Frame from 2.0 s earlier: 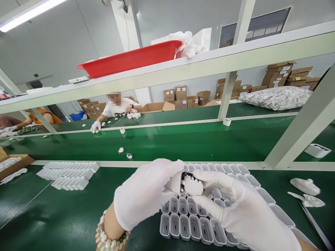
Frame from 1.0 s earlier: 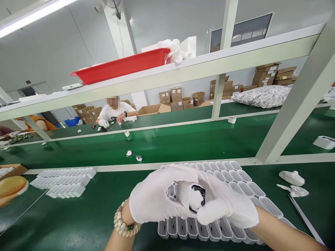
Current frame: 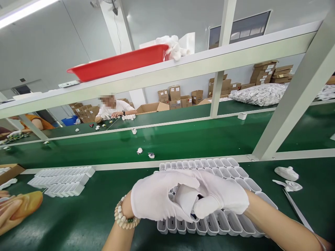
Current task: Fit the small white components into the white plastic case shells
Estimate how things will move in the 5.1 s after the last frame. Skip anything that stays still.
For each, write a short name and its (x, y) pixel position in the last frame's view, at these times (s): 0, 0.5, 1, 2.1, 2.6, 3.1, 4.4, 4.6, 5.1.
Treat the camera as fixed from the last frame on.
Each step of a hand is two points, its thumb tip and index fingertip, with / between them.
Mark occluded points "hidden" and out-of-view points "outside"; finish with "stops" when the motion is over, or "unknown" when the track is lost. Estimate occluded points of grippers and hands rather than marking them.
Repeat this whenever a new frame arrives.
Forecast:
white plastic case shell: (186, 199) (188, 192) (179, 175) (196, 147) (209, 147) (238, 145) stops
small white component: (198, 202) (188, 192) (181, 174) hidden hidden hidden hidden hidden hidden
white plastic case shell: hidden hidden hidden (158, 176) (158, 175) (157, 175) (180, 171) (183, 178) (182, 182)
small white component: (140, 151) (140, 151) (140, 151) (140, 151) (140, 151) (140, 151) (197, 173) (197, 178) (194, 183)
small white component: (151, 155) (151, 155) (151, 155) (151, 155) (139, 167) (111, 194) hidden hidden hidden
left hand: (196, 225)/(200, 187) (197, 224)/(193, 177) (187, 194)/(182, 152) (154, 180)/(157, 172) (152, 177)/(152, 174) (148, 176)/(148, 173) (183, 183)/(186, 153) (182, 184)/(190, 152) (175, 182)/(191, 154)
right hand: (198, 226)/(181, 198) (188, 201)/(183, 200) (175, 186)/(173, 159) (194, 148)/(194, 144) unknown

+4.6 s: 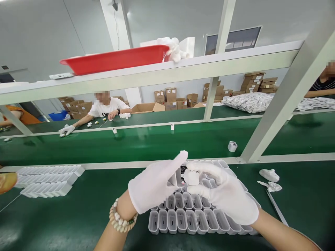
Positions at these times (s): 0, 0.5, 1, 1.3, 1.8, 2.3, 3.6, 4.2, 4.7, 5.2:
white plastic case shell: (176, 178) (173, 181) (172, 184) (173, 181) (181, 180) (196, 182) (222, 196) (189, 180) (184, 158) (235, 151)
small white component: (191, 177) (188, 182) (187, 184) (186, 180) (188, 174) (193, 180) (199, 191) hidden hidden hidden
white plastic case shell: (149, 189) (149, 189) (149, 189) (149, 189) (149, 189) (149, 189) (149, 189) (149, 189) (149, 189) (142, 179)
left hand: (176, 184)/(184, 153) (169, 182)/(186, 154) (168, 183)/(188, 157) (173, 184)/(184, 152) (177, 183)/(185, 151) (174, 182)/(192, 156) (200, 206)/(195, 162) (188, 185)/(180, 148) (144, 206)/(145, 179) (148, 183)/(144, 180)
right hand: (187, 186)/(183, 174) (186, 191)/(182, 190) (183, 195)/(181, 191) (185, 189)/(185, 176) (181, 189)/(180, 169) (184, 185)/(177, 172) (189, 187)/(178, 174) (185, 175)/(183, 155) (181, 151)/(182, 148) unknown

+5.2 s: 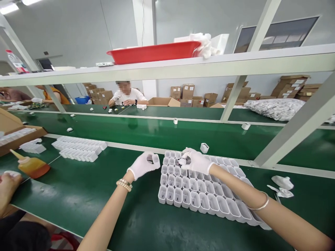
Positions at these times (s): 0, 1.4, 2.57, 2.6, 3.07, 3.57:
white plastic case shell: (155, 160) (188, 158) (192, 158) (192, 158) (200, 156) (198, 168)
small white component: hidden (203, 170) (202, 170) (202, 170) (204, 163) hidden
left hand: (160, 164)/(156, 161) (181, 163)/(191, 162) (185, 165)/(195, 158) (185, 165)/(196, 158) (201, 168)/(203, 155) (205, 180)/(199, 173)

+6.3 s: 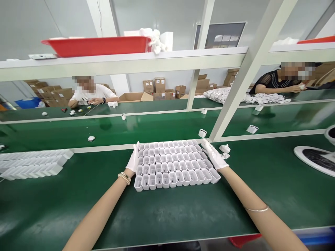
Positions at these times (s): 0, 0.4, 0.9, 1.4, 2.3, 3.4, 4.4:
white plastic case shell: hidden hidden (141, 151) (140, 150) (124, 143) (146, 142) (149, 145)
small white component: (91, 138) (91, 138) (91, 138) (91, 138) (114, 134) (138, 121) (139, 124)
batch of empty white case shells: (174, 163) (173, 162) (165, 165) stops
long thin metal strip: hidden (209, 150) hidden hidden hidden (195, 145) (195, 145)
left hand: (135, 146)/(140, 142) (142, 147)/(142, 143) (142, 153)/(145, 150) (142, 150)/(140, 152) (126, 142)/(125, 136) (140, 144)/(152, 133) (148, 147)/(155, 139)
right hand: (207, 144)/(203, 139) (212, 157)/(208, 149) unknown

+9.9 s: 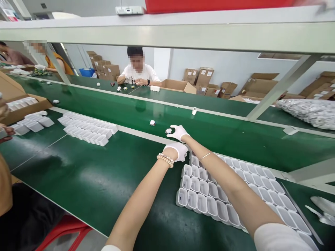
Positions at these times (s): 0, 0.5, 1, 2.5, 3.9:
white plastic case shell: (186, 155) (202, 161) (243, 176) (244, 177) hidden
small white component: (169, 130) (207, 140) (275, 190) (289, 189) hidden
right hand: (169, 131)/(170, 129) (202, 138)/(200, 130) (271, 205)/(272, 174) (268, 205)/(292, 166) (219, 143)/(222, 138)

